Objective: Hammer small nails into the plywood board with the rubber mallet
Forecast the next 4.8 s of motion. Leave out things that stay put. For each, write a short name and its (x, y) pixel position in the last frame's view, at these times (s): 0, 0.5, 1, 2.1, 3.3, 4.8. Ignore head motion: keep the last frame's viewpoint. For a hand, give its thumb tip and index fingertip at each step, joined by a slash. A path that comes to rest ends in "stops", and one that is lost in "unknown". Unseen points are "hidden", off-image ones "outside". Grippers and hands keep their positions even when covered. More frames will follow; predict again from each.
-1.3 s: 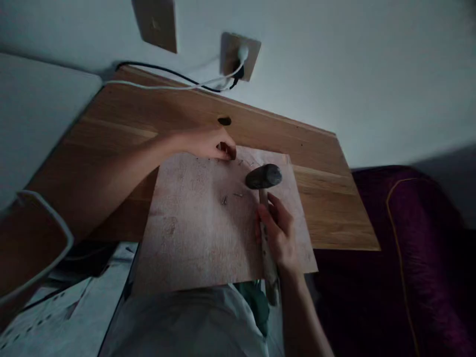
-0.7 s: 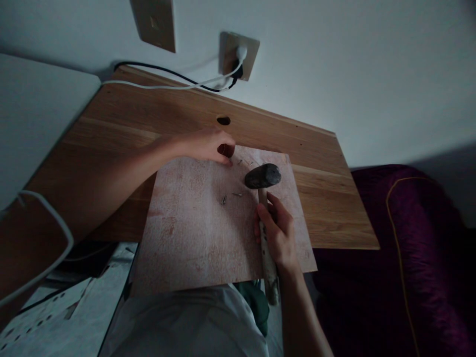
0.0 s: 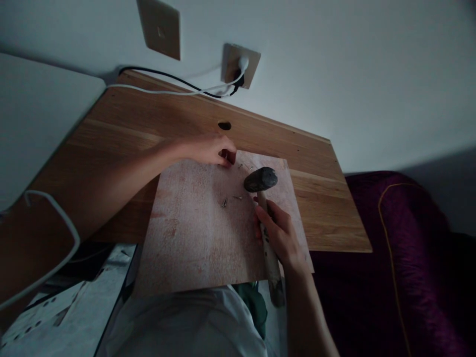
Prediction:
mallet with dark head and worn wooden handle: (264, 208) (265, 201) (247, 177) (269, 205) stops
small metal nail: (237, 197) (237, 197) (237, 197) (237, 197) (215, 156) (220, 160)
left hand: (229, 167)/(230, 169) (228, 166)/(227, 165) (226, 146)/(230, 149) (230, 167)/(226, 165) (213, 159)/(216, 157) (217, 163)/(223, 162)
right hand: (253, 206)/(253, 212) (259, 198)/(255, 200) (239, 177)/(237, 180) (263, 204)/(260, 210) stops

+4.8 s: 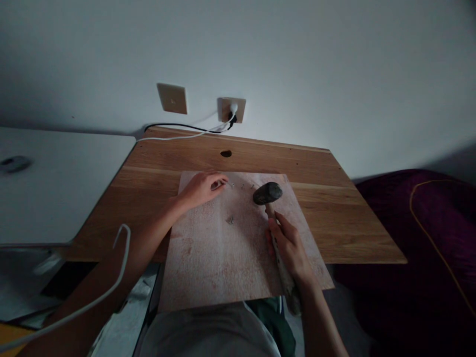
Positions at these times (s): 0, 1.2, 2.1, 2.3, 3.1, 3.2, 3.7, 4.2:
mallet with dark head and worn wooden handle: (272, 220) (250, 203) (237, 201) (250, 210) (256, 217) stops
small metal nail: (231, 218) (231, 218) (231, 218) (231, 218) (231, 218) (231, 218) (232, 219) (226, 197)
left hand: (223, 186)/(228, 185) (223, 185)/(224, 187) (225, 190)/(225, 181) (226, 187)/(225, 186) (225, 186)/(227, 187) (226, 186)/(229, 183) (224, 227)/(231, 235) (223, 197)/(225, 201)
right hand: (266, 217)/(267, 227) (242, 202)/(242, 204) (228, 200)/(229, 203) (242, 208)/(244, 214) (249, 214)/(250, 223) stops

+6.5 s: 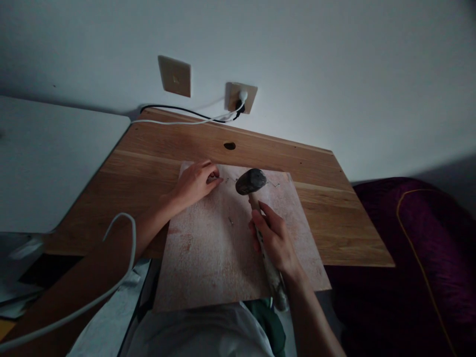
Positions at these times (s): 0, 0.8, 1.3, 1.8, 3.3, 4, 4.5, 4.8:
mallet with dark head and worn wooden handle: (257, 210) (234, 195) (254, 210) (259, 218) (260, 218) (245, 202) (234, 193) (234, 192)
small metal nail: (231, 221) (231, 221) (231, 221) (231, 216) (208, 177) stops
left hand: (218, 179)/(215, 179) (221, 185)/(221, 168) (219, 179)/(218, 180) (229, 214)/(237, 219) (208, 182)/(209, 180) (204, 177)/(209, 180) (205, 177)/(208, 181) (207, 179)/(210, 179)
right hand: (250, 209)/(248, 213) (223, 194)/(222, 196) (245, 209)/(245, 213) (253, 216)/(253, 225) (254, 216)/(253, 225) (238, 203)/(237, 208) (226, 193)/(223, 192) (223, 192)/(224, 194)

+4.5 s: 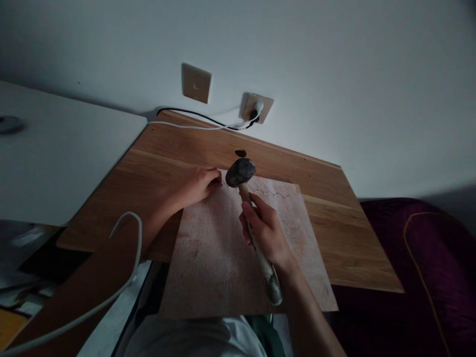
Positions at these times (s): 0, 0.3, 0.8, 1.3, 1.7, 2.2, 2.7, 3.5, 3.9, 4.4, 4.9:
mallet with dark head and worn wooden handle: (247, 202) (247, 201) (247, 201) (237, 199) (236, 201) (299, 244) (287, 243) stops
left hand: (216, 182)/(219, 186) (218, 185)/(221, 185) (216, 184)/(218, 185) (221, 195)/(223, 171) (222, 196)/(223, 171) (224, 193)/(221, 173) (223, 192)/(222, 173) (220, 276)/(227, 240) (231, 275)/(237, 241) (232, 276)/(237, 242) (233, 278)/(238, 241)
right hand: (240, 201)/(235, 200) (238, 200)/(237, 202) (237, 199)/(236, 203) (231, 199)/(226, 199) (228, 203)/(225, 201) (288, 243)/(289, 230) (298, 243)/(296, 229) (307, 264)/(309, 246) stops

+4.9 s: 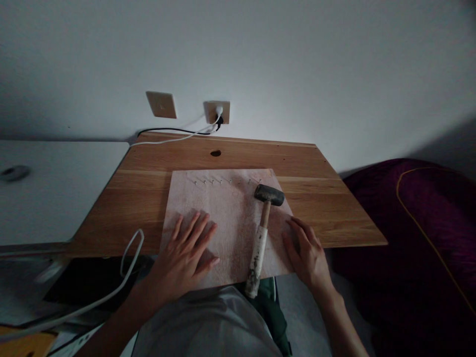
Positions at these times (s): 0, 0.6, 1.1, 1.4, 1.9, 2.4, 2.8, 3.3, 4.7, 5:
pale plywood board: (225, 222) (225, 222) (252, 213) (276, 206) (309, 198) stops
left hand: (216, 258)/(217, 227) (218, 262)/(218, 226) (240, 250)/(239, 218) (272, 241)/(266, 211) (313, 222)/(302, 200) (236, 167)/(234, 172) (193, 149)/(206, 167) (187, 146)/(211, 160) (181, 144)/(205, 149) (185, 146)/(206, 150)
right hand: (286, 234)/(284, 222) (286, 235)/(285, 221) (313, 236)/(317, 220) (336, 242)/(348, 226) (319, 247)/(324, 231) (251, 178)/(249, 172) (223, 152)/(216, 160) (228, 155)/(218, 160) (226, 153)/(214, 149) (221, 153)/(211, 149)

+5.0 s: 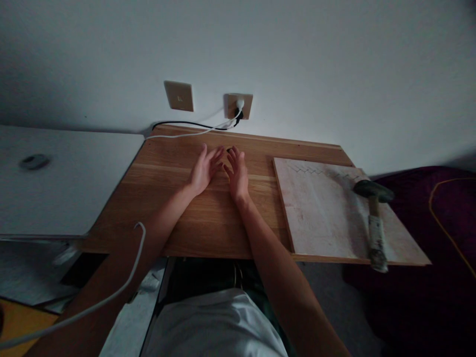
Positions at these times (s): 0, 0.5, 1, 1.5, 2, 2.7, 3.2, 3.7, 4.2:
left hand: (204, 142)/(226, 147) (218, 150)/(229, 148) (216, 150)/(230, 146) (216, 149)/(231, 145) (216, 150)/(230, 145) (216, 150)/(227, 144) (219, 153)/(228, 145) (221, 155)/(230, 146) (223, 156)/(233, 145)
right hand: (243, 151)/(230, 145) (225, 155)/(222, 148) (226, 154)/(221, 147) (227, 155)/(223, 144) (228, 155)/(223, 144) (223, 156)/(221, 142) (225, 155)/(223, 144) stops

